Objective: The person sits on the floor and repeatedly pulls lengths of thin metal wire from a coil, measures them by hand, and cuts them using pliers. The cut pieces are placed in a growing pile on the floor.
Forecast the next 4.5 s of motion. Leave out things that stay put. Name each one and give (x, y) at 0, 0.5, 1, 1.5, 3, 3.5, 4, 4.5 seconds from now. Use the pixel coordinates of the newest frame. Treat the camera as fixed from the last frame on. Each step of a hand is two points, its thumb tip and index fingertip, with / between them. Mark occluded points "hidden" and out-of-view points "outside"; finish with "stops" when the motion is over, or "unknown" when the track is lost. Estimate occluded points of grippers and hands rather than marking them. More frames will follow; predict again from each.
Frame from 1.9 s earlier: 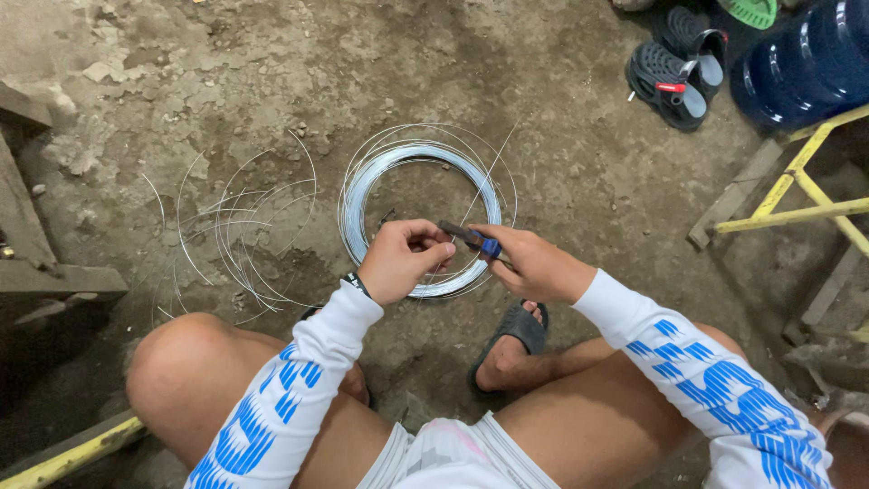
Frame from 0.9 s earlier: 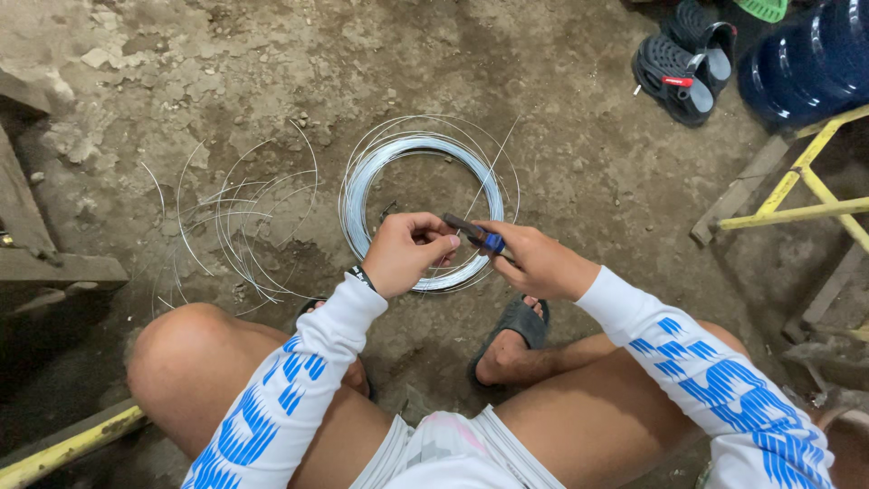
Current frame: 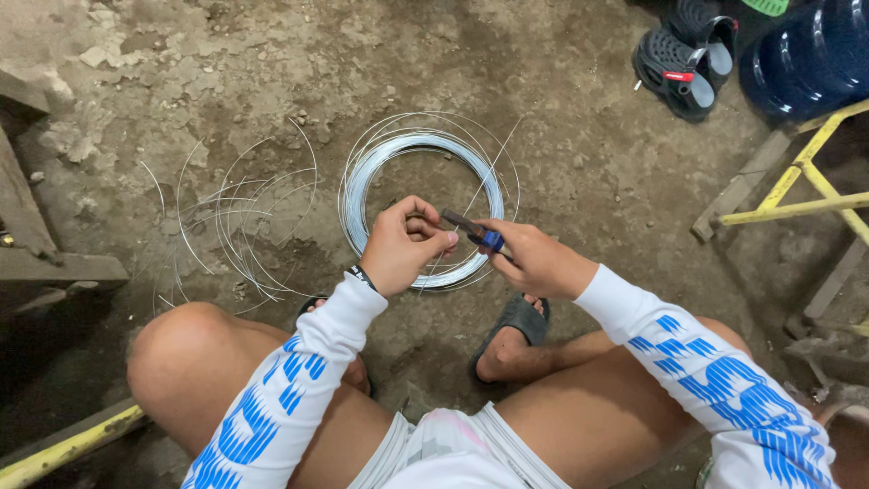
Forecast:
blue-handled pliers: (483, 235) (486, 235) (485, 234) (499, 210) outside outside (232, 194) (310, 243)
thin curved wire piece: (492, 168) (497, 172) (442, 187) hidden (607, 1) (395, 140) (297, 205) (241, 242)
thin curved wire piece: hidden hidden hidden (453, 229) hidden hidden hidden (395, 323)
left hand: (452, 237)/(434, 226) (452, 239)/(436, 228) (452, 238)/(443, 230) (450, 240)/(447, 230) (436, 231)/(432, 221) (460, 274)/(464, 270) (451, 310)/(453, 309) (477, 347)/(479, 347)
right hand: (491, 256)/(472, 227) (482, 255)/(483, 239) (482, 252)/(481, 239) (486, 230)/(491, 212) outside outside (225, 201)/(235, 193) (308, 258)/(318, 244)

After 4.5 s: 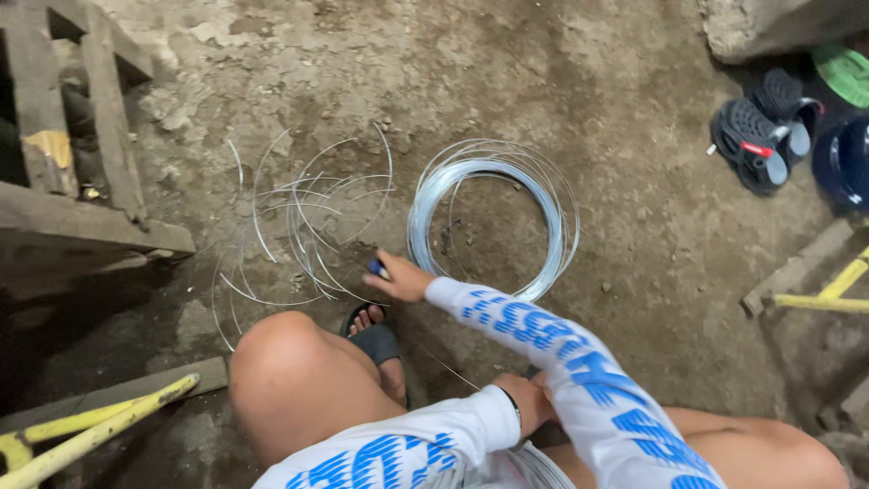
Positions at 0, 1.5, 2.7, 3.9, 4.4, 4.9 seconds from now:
blue-handled pliers: (377, 269) (514, 383) (499, 402) stops
thin curved wire piece: (448, 368) (434, 386) (500, 230) (551, 211) (529, 216) (511, 216)
thin silver wire length: (451, 208) (457, 215) (495, 254) (540, 210) (524, 210) (484, 208)
left hand: (533, 414)/(533, 412) (508, 411)/(503, 413) (486, 216)/(485, 213) (530, 323)/(533, 319) (531, 293)/(535, 287) (511, 254)/(513, 246)
right hand: (370, 281)/(380, 268) (471, 269)/(462, 252) (517, 286)/(513, 275) (559, 245)/(554, 242) (547, 251)/(541, 249) (529, 263)/(523, 259)

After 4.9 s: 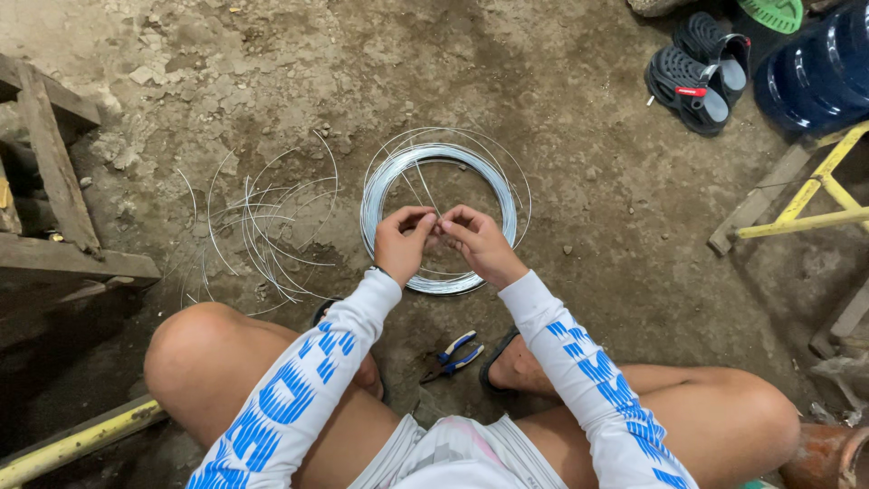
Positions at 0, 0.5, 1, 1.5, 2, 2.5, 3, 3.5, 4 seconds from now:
thin curved wire piece: (425, 183) (415, 182) (407, 179) (415, 176) (415, 178) (412, 180) (419, 179) (411, 178) (409, 175)
right hand: (448, 224)/(444, 222) (439, 230)/(437, 228) (443, 237)/(439, 234) (446, 231)/(441, 232) (446, 236)/(440, 241) (449, 241)/(442, 242) (449, 236)/(441, 234) (453, 232)/(445, 230) (446, 237)/(442, 239)

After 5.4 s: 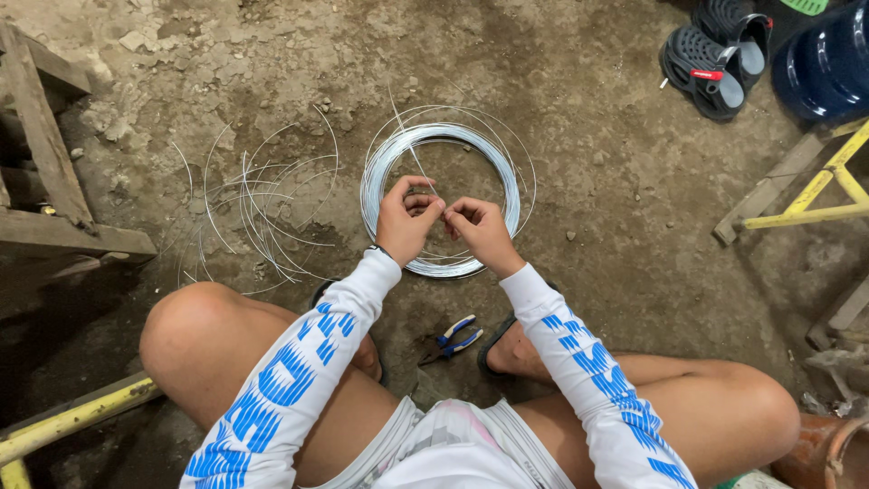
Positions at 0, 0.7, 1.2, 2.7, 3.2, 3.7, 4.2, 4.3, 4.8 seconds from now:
thin curved wire piece: (413, 151) (414, 149) (411, 152) (458, 172) (471, 168) (459, 172) (475, 169) (475, 168) (464, 180)
thin silver wire length: (413, 151) (414, 149) (411, 152) (458, 172) (471, 168) (459, 172) (475, 169) (475, 168) (464, 180)
left hand: (441, 204)/(432, 186) (441, 207)/(432, 186) (440, 208)/(426, 185) (457, 203)/(457, 181) (467, 223)/(463, 201) (457, 208)/(450, 184) (466, 225)/(459, 200) (466, 227)/(459, 202) (456, 213)/(449, 190)
right hand: (448, 214)/(445, 220) (448, 216)/(444, 220) (447, 213)/(443, 218) (480, 272)/(474, 264) (472, 236)/(469, 230) (463, 252)/(464, 251) (472, 237)/(470, 231) (470, 238)/(468, 234) (455, 260)/(457, 259)

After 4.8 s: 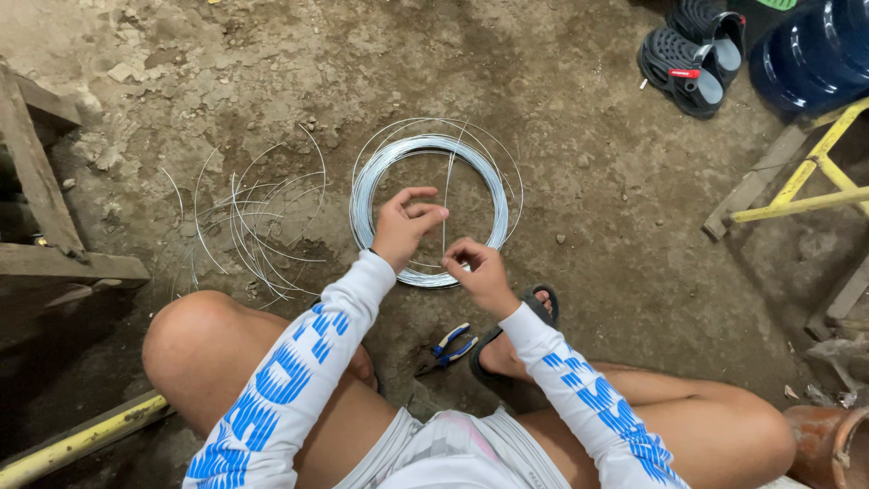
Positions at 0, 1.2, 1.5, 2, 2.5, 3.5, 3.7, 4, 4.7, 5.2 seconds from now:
blue-handled pliers: (444, 352) (444, 352) (444, 352) (444, 352) (444, 352) (439, 360) (445, 359) (487, 300) (482, 238) (482, 237)
thin curved wire piece: (448, 183) (455, 184) (453, 184) (456, 181) (461, 177) (474, 179) (474, 177) (471, 175) (487, 186) (492, 193)
thin silver wire length: (448, 183) (455, 184) (453, 184) (456, 181) (461, 177) (474, 179) (474, 177) (471, 175) (487, 186) (492, 193)
left hand: (442, 215)/(434, 194) (442, 220)/(443, 209) (441, 217)/(443, 214) (441, 216)/(444, 216) (440, 218)/(443, 218) (443, 216)/(445, 218) (441, 216)/(443, 218) (440, 213)/(442, 215) (451, 224)/(453, 226) (457, 232)/(458, 234)
right hand: (444, 262)/(446, 261) (439, 255)/(439, 255) (434, 257)/(435, 257) (433, 259)/(435, 258) (429, 260)/(430, 256) (446, 356)/(434, 345) (454, 368)/(442, 345) (492, 314)/(484, 303) (494, 256)/(481, 237) (491, 254)/(478, 235)

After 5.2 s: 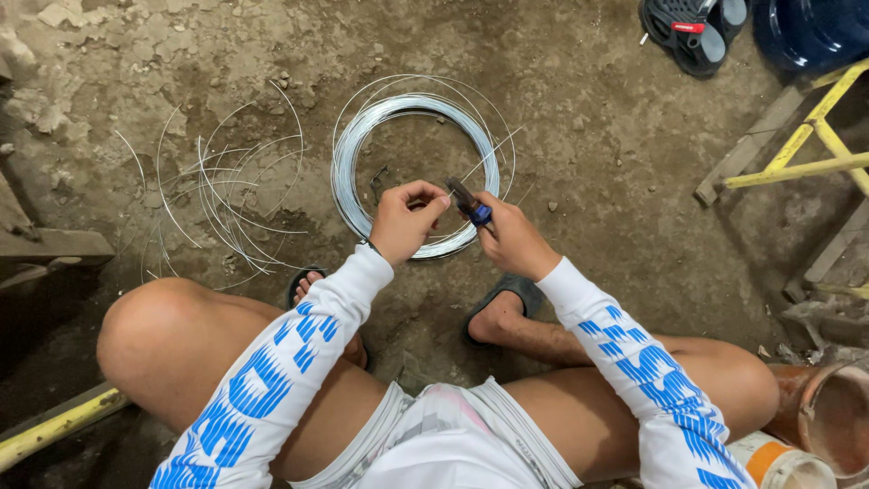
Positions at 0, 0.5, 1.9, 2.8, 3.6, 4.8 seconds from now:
thin curved wire piece: (483, 159) (484, 163) (482, 167) (483, 173) (485, 175) (452, 206)
thin silver wire length: (483, 159) (484, 163) (482, 167) (483, 173) (485, 175) (497, 170)
right hand: (482, 225)/(468, 204) (477, 225)/(465, 209) (473, 227)/(469, 216) (475, 228)/(464, 208) (460, 226)/(470, 215) (466, 219)/(481, 211)

